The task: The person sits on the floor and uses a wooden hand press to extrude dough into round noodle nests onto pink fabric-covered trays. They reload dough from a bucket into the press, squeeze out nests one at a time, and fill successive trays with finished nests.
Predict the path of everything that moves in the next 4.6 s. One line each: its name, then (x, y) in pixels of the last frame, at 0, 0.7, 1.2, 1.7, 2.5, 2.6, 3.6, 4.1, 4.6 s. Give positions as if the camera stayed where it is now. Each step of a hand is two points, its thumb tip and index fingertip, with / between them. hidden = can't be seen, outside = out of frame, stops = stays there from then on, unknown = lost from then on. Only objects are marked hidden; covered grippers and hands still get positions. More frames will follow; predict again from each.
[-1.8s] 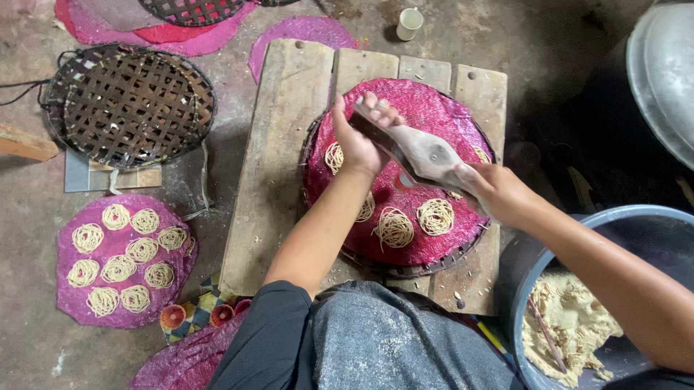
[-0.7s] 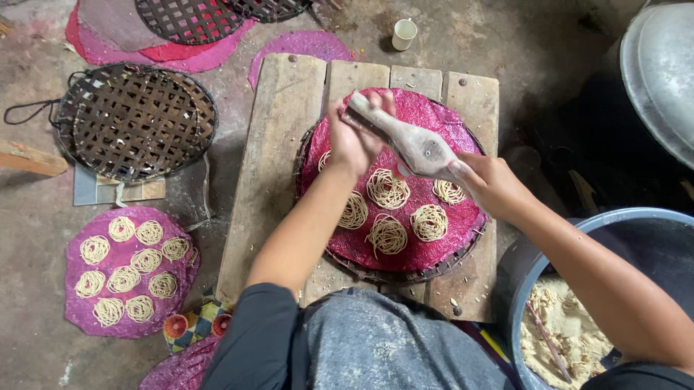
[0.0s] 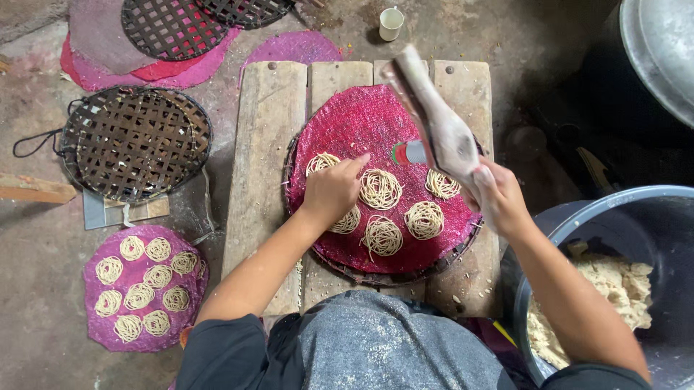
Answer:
wooden hand noodle press: (450, 141) (539, 205) (541, 203) (550, 191) (413, 160) (399, 171) (386, 183) (541, 278) (512, 257)
round woven tray with magenta cloth: (384, 186) (384, 186) (384, 186) (388, 168) (358, 212) stops
left hand: (355, 179)/(369, 155) (373, 175)/(387, 161) (351, 180)/(368, 160) (318, 237)/(285, 211) (382, 186)/(385, 141) (382, 218)/(387, 176) (380, 228)/(393, 230) (503, 303)/(516, 291) (492, 282)/(496, 262)
right hand: (481, 169)/(456, 171) (561, 250)/(518, 240) (556, 250)/(513, 231) (553, 222)/(510, 210) (418, 156)/(415, 144) (414, 160)/(413, 146) (557, 289)/(553, 274) outside (620, 353)/(633, 352)

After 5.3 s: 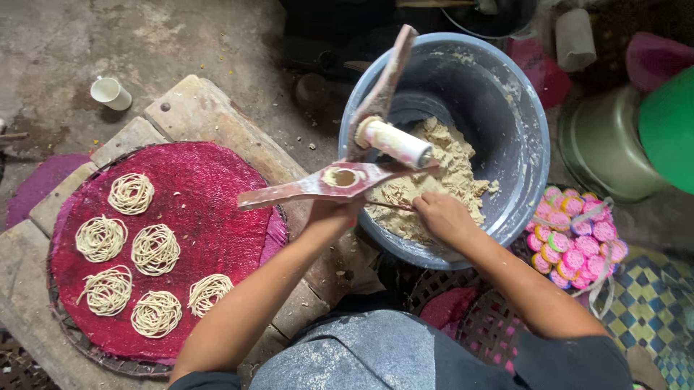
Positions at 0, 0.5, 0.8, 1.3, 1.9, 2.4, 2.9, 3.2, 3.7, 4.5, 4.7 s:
wooden hand noodle press: (356, 165) (371, 158) (371, 157) (396, 170) (396, 145) (380, 136) (392, 144) (386, 110) (357, 84) (185, 248) (172, 305)
wooden dough stick: (399, 207) (407, 214) (419, 234) (492, 187) (548, 162) (561, 155) (509, 162) (425, 126) (396, 149) (172, 297) outside
lump of dough: hidden hidden hidden (417, 184) (405, 155) (383, 143) (402, 149) (382, 126) (370, 113) (187, 266) hidden
left hand: (364, 198)/(360, 186) (381, 192)/(377, 181) (362, 168)/(372, 162) (401, 201)/(391, 145) (402, 178)/(404, 140) (399, 169)/(395, 131) (410, 164)/(411, 123) (394, 126)/(374, 88) (361, 103)/(316, 49) (221, 278)/(204, 245) (220, 298)/(200, 276)
right hand: (422, 210)/(424, 204) (418, 225)/(409, 209) (427, 239)/(415, 230) (460, 188)/(450, 178) (501, 171)/(497, 155) (473, 154)/(466, 154) (435, 160)/(433, 153) (446, 151)/(434, 123) (407, 164)/(396, 136) (193, 222)/(146, 149) (157, 330)/(91, 333)

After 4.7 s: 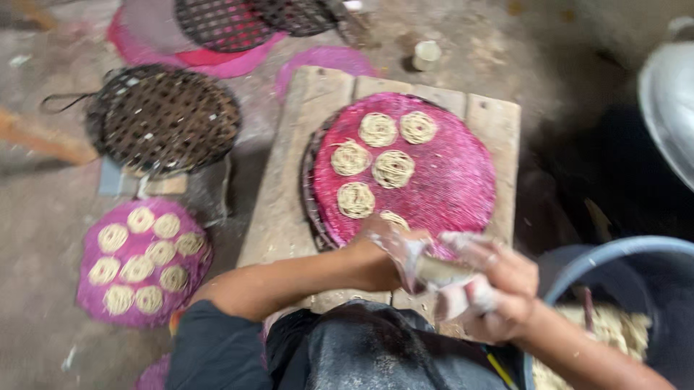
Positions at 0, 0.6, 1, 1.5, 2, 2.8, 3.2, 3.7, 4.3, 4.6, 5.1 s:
wooden hand noodle press: (434, 269) (424, 197) (512, 170) (434, 196) (415, 181) (412, 185) (423, 170) (446, 166) (465, 207) (472, 210) (476, 205)
round woven tray with magenta cloth: (399, 179) (399, 179) (397, 179) (395, 202) stops
left hand: (427, 285)/(428, 258) (347, 211)/(329, 181) (312, 204)/(303, 188) (346, 98)/(401, 97) (325, 127)/(339, 124) (322, 130)/(338, 132) (342, 123)/(372, 130) (367, 183)/(366, 156) (382, 132)/(405, 151) (386, 142)/(408, 160) (391, 140)/(411, 158)
right hand: (446, 286)/(471, 267) (448, 265)/(429, 227) (487, 247)/(477, 198) (498, 236)/(449, 246) (457, 197)/(447, 223) (445, 198)/(456, 232) (454, 187)/(445, 201) (471, 191)/(460, 202) (493, 224)/(488, 257) (495, 229)/(499, 262) (498, 225)/(508, 255)

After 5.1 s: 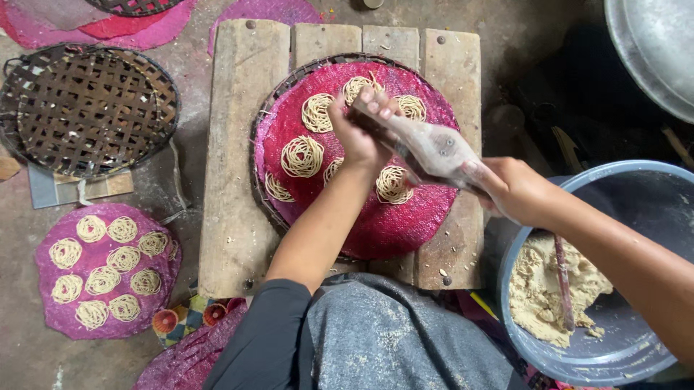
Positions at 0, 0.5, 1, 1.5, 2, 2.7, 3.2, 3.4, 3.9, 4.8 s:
wooden hand noodle press: (439, 149) (442, 154) (462, 158) (474, 208) (474, 192) (485, 186) (501, 181) (517, 206) (375, 341) (338, 261)
left hand: (337, 91)/(363, 108) (386, 132)/(400, 147) (380, 171)/(382, 145) (380, 123)/(408, 151) (385, 117)/(408, 147) (404, 121)/(434, 144) (411, 198)/(419, 173) (406, 217)/(420, 194) (381, 320)/(376, 309) (293, 301)/(338, 268)
right hand: (464, 167)/(477, 196) (471, 176)/(459, 187) (489, 184)/(470, 199) (506, 227)/(497, 257) (499, 214)/(491, 225) (514, 205)/(498, 210) (521, 216)/(501, 209) (524, 258)/(498, 238) (435, 360)/(441, 290) (452, 217)/(461, 220)

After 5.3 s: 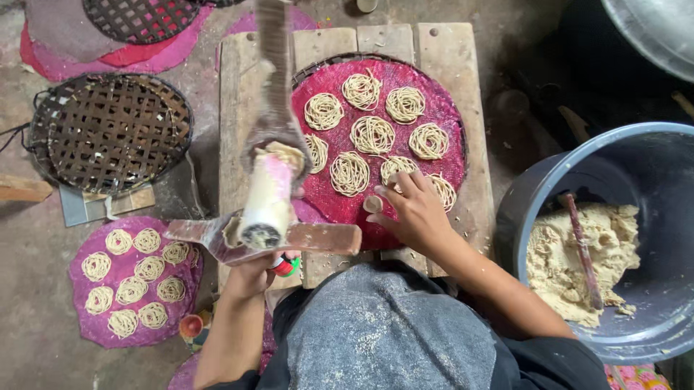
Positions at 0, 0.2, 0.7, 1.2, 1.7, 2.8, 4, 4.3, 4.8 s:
wooden hand noodle press: (260, 211) (234, 212) (226, 211) (249, 197) (386, 151) (635, 217) (613, 247) (596, 227) (610, 234)
wooden dough stick: (582, 251) (582, 251) (582, 251) (582, 251) (582, 251) (597, 268) (663, 310) outside outside
small round dough plug: (373, 204) (378, 212) (379, 227) (380, 226) (429, 196) hidden hidden hidden hidden
noodle nest: (438, 193) (438, 193) (430, 195) (399, 227) (437, 192) hidden hidden hidden hidden
lump of dough: hidden hidden hidden hidden hidden hidden (613, 265) (647, 253) (619, 242)
left hand: (275, 253)/(287, 240) (255, 254)/(268, 245) (251, 244)/(259, 228) (278, 226)/(277, 219) (383, 172)/(363, 122) (625, 235)/(656, 193) (599, 274)/(629, 231) (584, 260)/(610, 235) (592, 270)/(630, 242)
right hand: (377, 215)/(380, 192) (389, 215)/(391, 204) (417, 209)/(436, 173) (407, 228)/(403, 210) (435, 210)/(425, 189) (584, 286)/(598, 278) (664, 327)/(652, 308) outside/(690, 292) (672, 293)/(670, 282)

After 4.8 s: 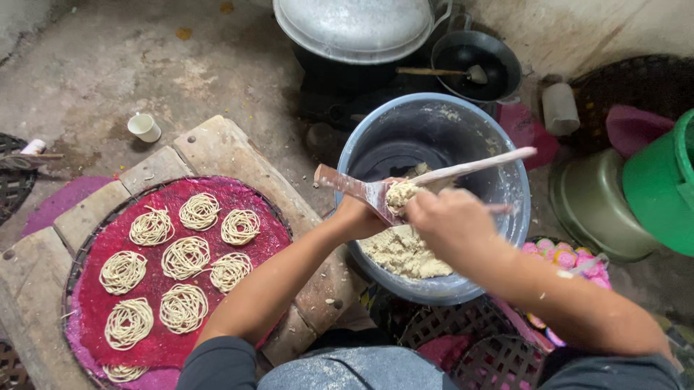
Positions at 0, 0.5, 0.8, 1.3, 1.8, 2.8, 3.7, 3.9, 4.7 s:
wooden hand noodle press: (393, 193) (391, 186) (396, 170) (409, 146) (359, 153) (209, 251) (206, 177) (99, 243) (173, 253)
wooden dough stick: (466, 209) (462, 214) (448, 163) (442, 214) (403, 206) stops
lump of dough: (401, 194) (404, 190) (397, 176) (409, 170) (322, 172) hidden hidden hidden hidden
left hand: (402, 225)/(406, 189) (409, 212)/(408, 175) (401, 185)/(397, 152) (401, 170)/(386, 118) (350, 201)/(354, 185) (186, 292)/(179, 259) outside outside (15, 293)/(34, 282)
right hand: (432, 212)/(427, 205) (439, 214)/(433, 205) (475, 208)/(465, 176) (437, 223)/(432, 199) (407, 194)/(421, 139) (268, 277)/(233, 248) (241, 197)/(235, 209) (166, 209)/(196, 260) (220, 232)/(250, 238)

